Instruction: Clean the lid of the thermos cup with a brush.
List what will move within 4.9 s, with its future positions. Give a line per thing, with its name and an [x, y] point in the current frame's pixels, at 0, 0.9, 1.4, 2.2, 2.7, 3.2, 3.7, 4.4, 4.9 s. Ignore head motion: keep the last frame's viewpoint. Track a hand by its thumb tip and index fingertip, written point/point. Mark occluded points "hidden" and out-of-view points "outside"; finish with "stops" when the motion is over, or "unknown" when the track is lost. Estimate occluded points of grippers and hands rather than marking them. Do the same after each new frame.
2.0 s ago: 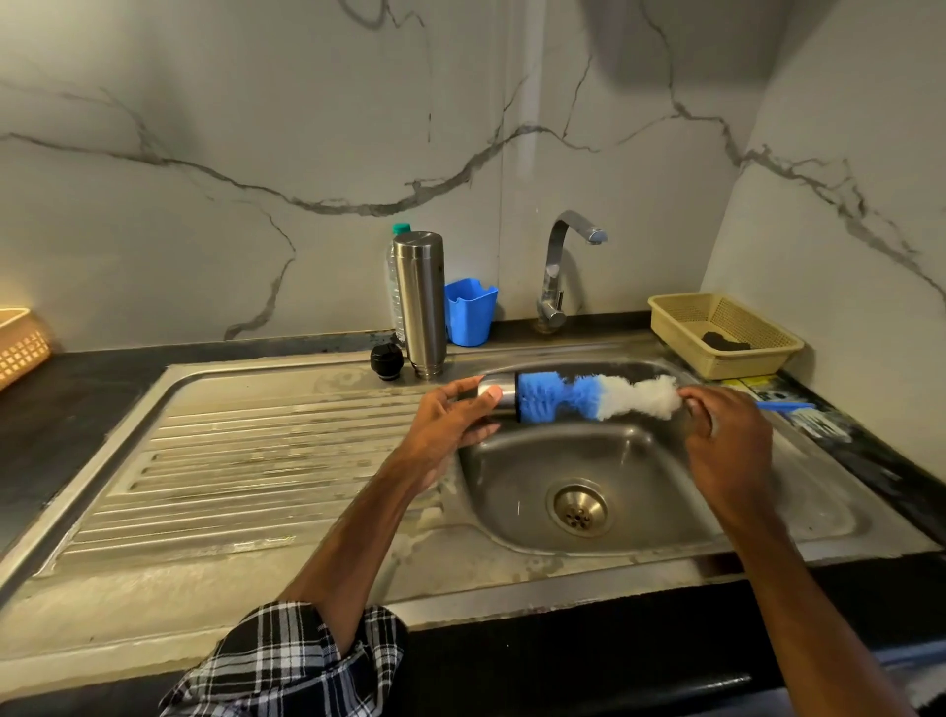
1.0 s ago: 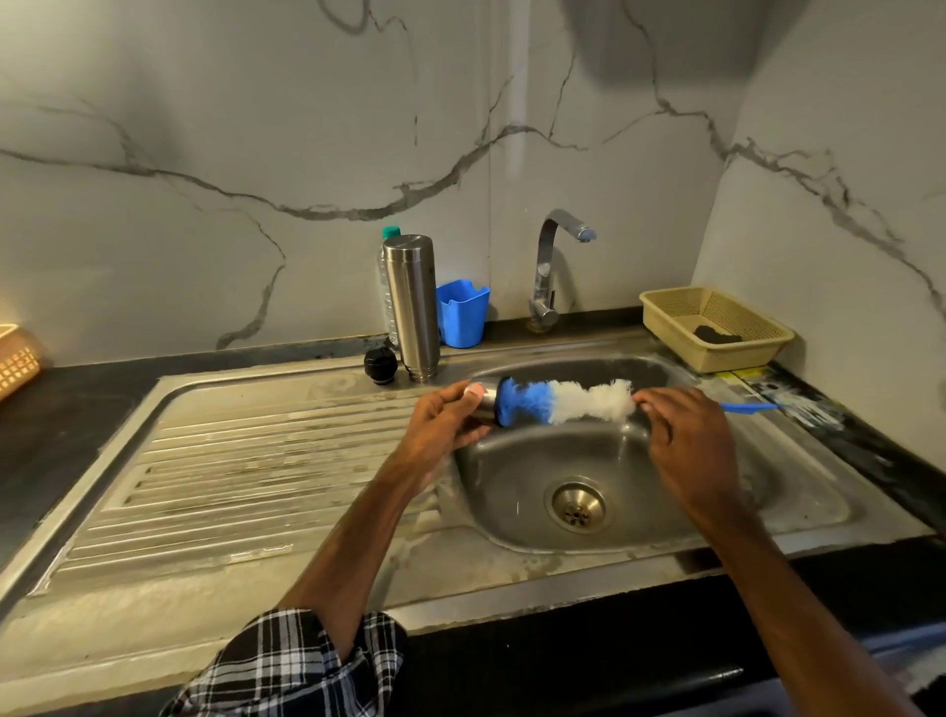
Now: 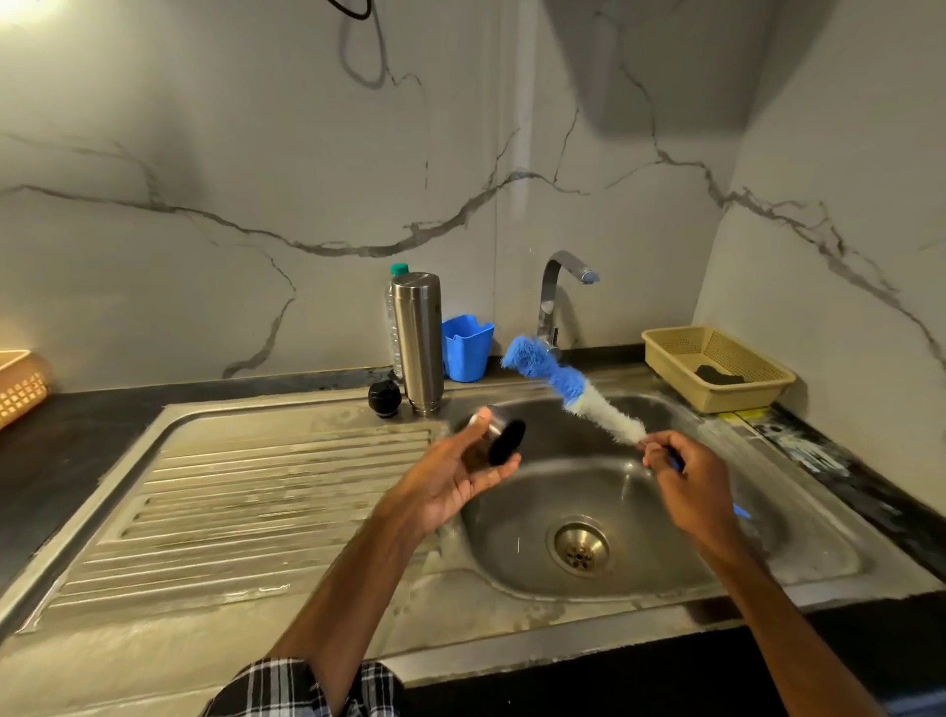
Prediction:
steel thermos lid: [500, 438] [558, 439] [482, 413] [438, 396] [436, 405] stops
blue and white bottle brush: [606, 415] [573, 388] [573, 364] [531, 429] [527, 438] [525, 432] [535, 439] stops
left hand: [490, 420]/[501, 432] [551, 455]/[532, 434] [472, 420]/[479, 419] [418, 406]/[429, 398] stops
right hand: [650, 449]/[639, 442] [551, 434]/[559, 423] [593, 422]/[580, 406] [558, 454]/[577, 488] [555, 460]/[582, 494] [556, 452]/[579, 492] [563, 462]/[592, 499] [561, 464]/[585, 503] [560, 463]/[582, 502]

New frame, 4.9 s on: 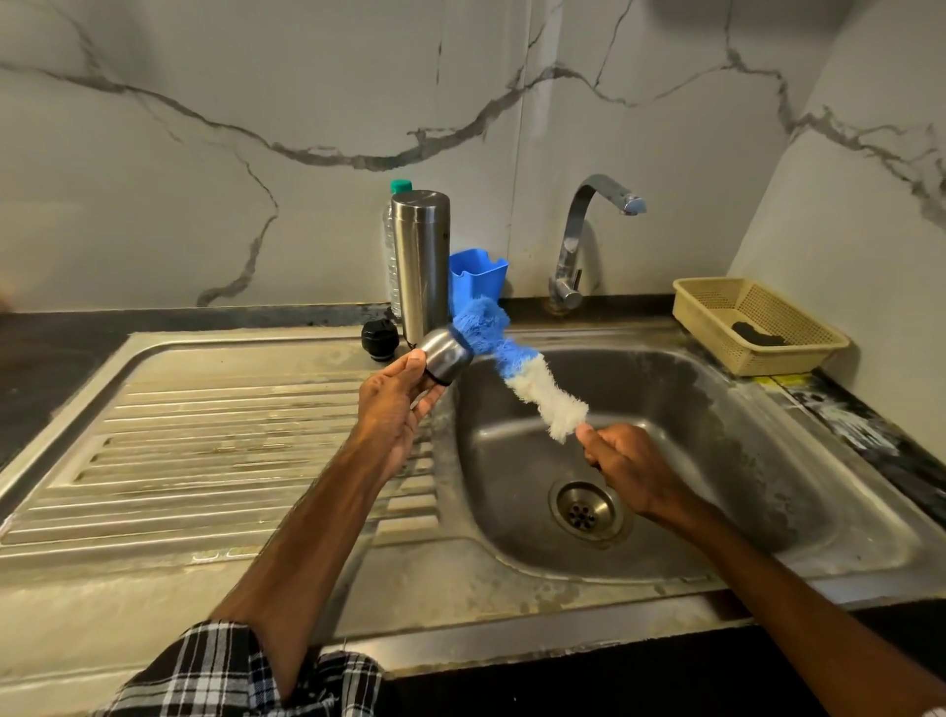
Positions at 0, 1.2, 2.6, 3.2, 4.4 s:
left hand: [421, 357]/[433, 351] [426, 362]/[433, 361] [445, 357]/[447, 343] [453, 365]/[461, 363] [425, 353]/[429, 330]
right hand: [579, 426]/[602, 471] [576, 431]/[610, 475] [583, 426]/[610, 469] [583, 425]/[611, 468] [590, 421]/[621, 467]

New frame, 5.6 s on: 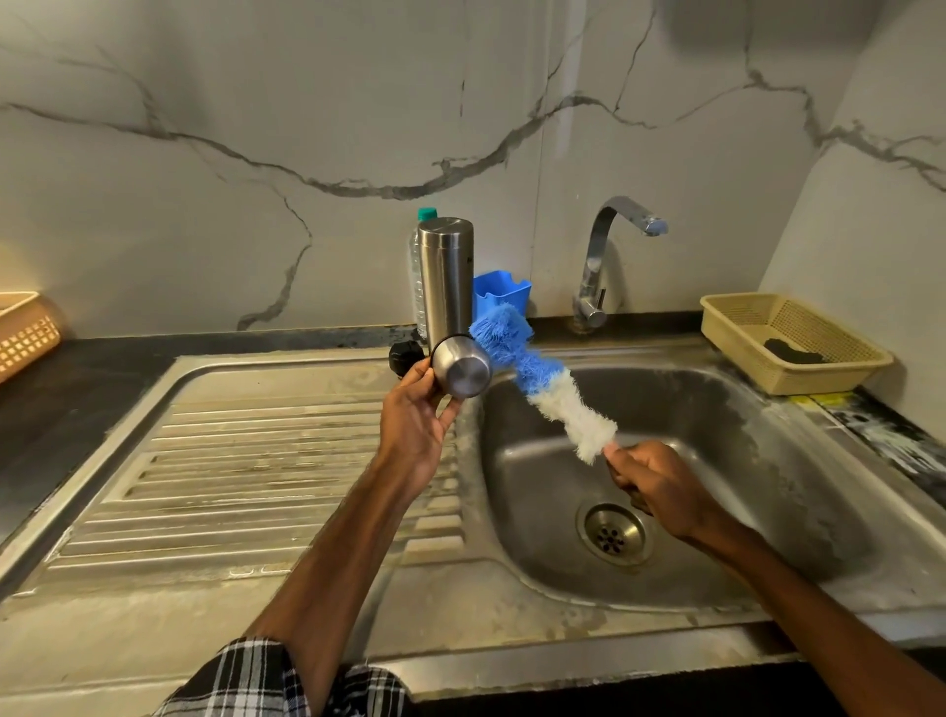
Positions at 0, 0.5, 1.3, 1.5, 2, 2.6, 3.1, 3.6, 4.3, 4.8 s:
steel thermos lid: [461, 367] [469, 365] [467, 352] [462, 353] [458, 358] [455, 360] [455, 358] [459, 356] [463, 376] [438, 366]
blue and white bottle brush: [575, 417] [575, 412] [571, 411] [568, 413] [567, 416] [564, 412] [565, 415] [569, 407] [568, 421] [585, 388]
left hand: [436, 381]/[444, 357] [458, 389]/[475, 376] [456, 380]/[471, 372] [451, 380]/[465, 373] [445, 378]/[458, 373] [451, 379]/[459, 372] [452, 379]/[457, 372] [452, 375]/[460, 368] [457, 373]/[462, 372] [438, 373]/[442, 370]
right hand: [606, 446]/[628, 491] [601, 439]/[622, 485] [598, 439]/[626, 482] [596, 442]/[624, 486] [600, 442]/[631, 487] [596, 441]/[630, 483] [599, 441]/[631, 486] [601, 439]/[633, 483] [606, 443]/[639, 487] [613, 420]/[639, 467]

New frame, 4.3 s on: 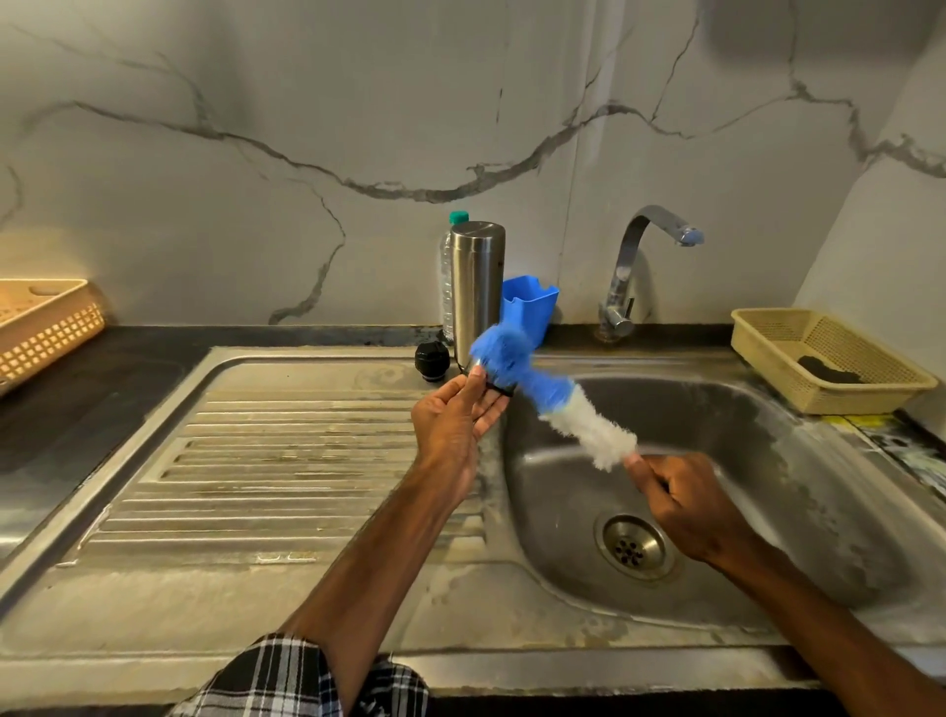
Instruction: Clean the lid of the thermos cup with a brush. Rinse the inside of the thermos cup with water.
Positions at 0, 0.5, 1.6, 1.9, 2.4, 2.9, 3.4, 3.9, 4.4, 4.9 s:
steel thermos lid: [492, 378] [471, 366] [388, 349] [386, 353] [396, 362] stops
blue and white bottle brush: [593, 429] [611, 396] [578, 340] [575, 339] [569, 342] [578, 332] [621, 319] [600, 217] [580, 229] [549, 243]
left hand: [484, 375]/[489, 374] [464, 374]/[469, 371] [415, 345]/[390, 351] [413, 371]/[373, 348] [407, 380]/[387, 354] [449, 375]/[416, 346] [494, 363]/[453, 333] [492, 374]/[465, 327] [496, 386]/[486, 342] [490, 383]/[481, 342]
right hand: [632, 452]/[664, 498] [640, 429]/[664, 479] [591, 377]/[581, 425] [589, 378]/[582, 422] [585, 377]/[580, 421] [598, 380]/[585, 391] [644, 368]/[640, 366] [638, 235]/[661, 220] [609, 220]/[631, 194] [570, 196]/[562, 178]

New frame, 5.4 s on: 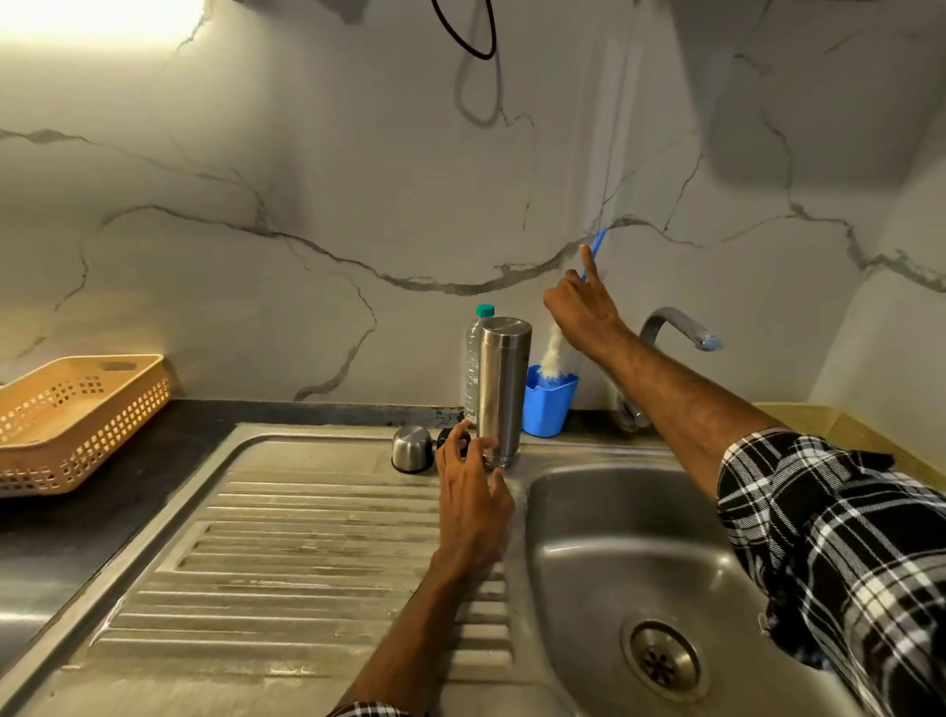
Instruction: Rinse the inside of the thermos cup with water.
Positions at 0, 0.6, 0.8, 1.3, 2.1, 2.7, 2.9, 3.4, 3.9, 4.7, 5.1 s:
blue and white bottle brush: [554, 344] [590, 346] stops
steel thermos body: [503, 390] [503, 390] [503, 391] [549, 388] [577, 508] [647, 511] [661, 506] [655, 507] [603, 514] [689, 506] [689, 507]
left hand: [502, 475]/[499, 442] [491, 468]/[493, 448] [485, 468]/[488, 446] [535, 462]/[482, 417] [557, 452]/[548, 450] [596, 502]/[587, 486] [605, 497]/[605, 484] [618, 491]/[615, 479] [566, 492]/[559, 481] [649, 419]/[637, 405] [651, 395]/[642, 388]
right hand: [568, 311]/[563, 310] [515, 361]/[537, 341] [477, 396]/[527, 371] [524, 391]/[569, 360] [609, 576]/[611, 512] [618, 512]/[646, 463] [633, 504]/[664, 458] [622, 507]/[652, 458] [574, 527]/[599, 464] [656, 500]/[689, 458] [656, 500]/[688, 461]

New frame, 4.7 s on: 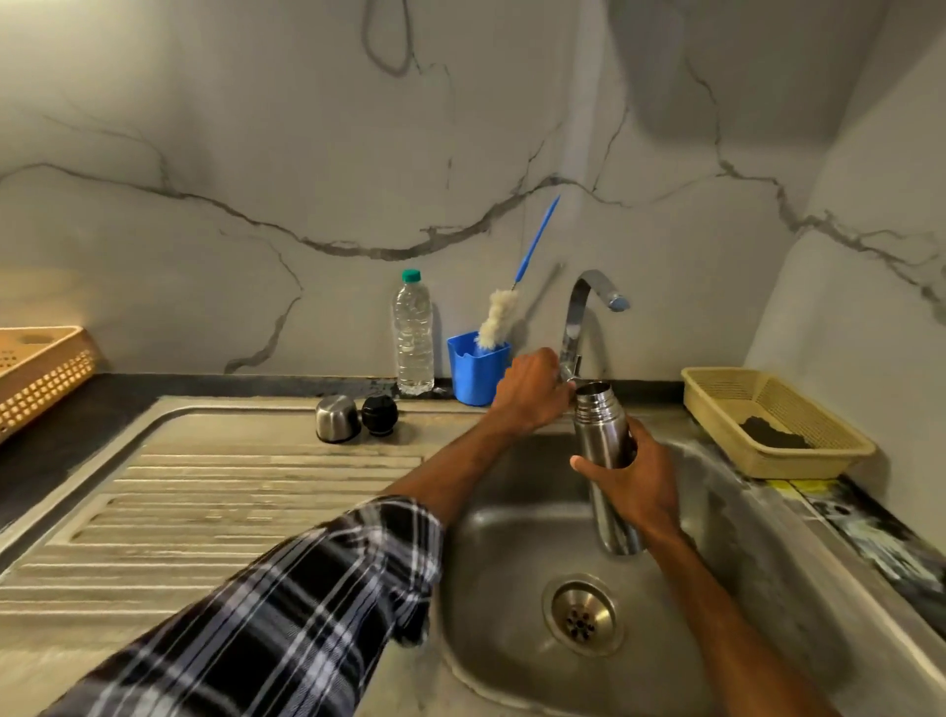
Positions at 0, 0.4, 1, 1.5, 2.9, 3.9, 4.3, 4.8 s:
steel thermos body: [608, 469] [609, 469] [606, 471] [605, 470] [608, 462] [577, 516] [595, 483] [580, 518]
left hand: [570, 383]/[559, 369] [580, 360]/[573, 354] [570, 357]/[565, 366] [565, 359]/[561, 379] [521, 486]/[534, 462] [545, 459]/[563, 485] [526, 450]/[550, 471] [513, 460]/[530, 463]
right hand: [571, 463]/[608, 421] [573, 462]/[609, 424] [572, 465]/[608, 429] [570, 466]/[606, 428] [570, 463]/[608, 433] [576, 472]/[594, 484] [582, 471]/[570, 487] [556, 497]/[596, 474]

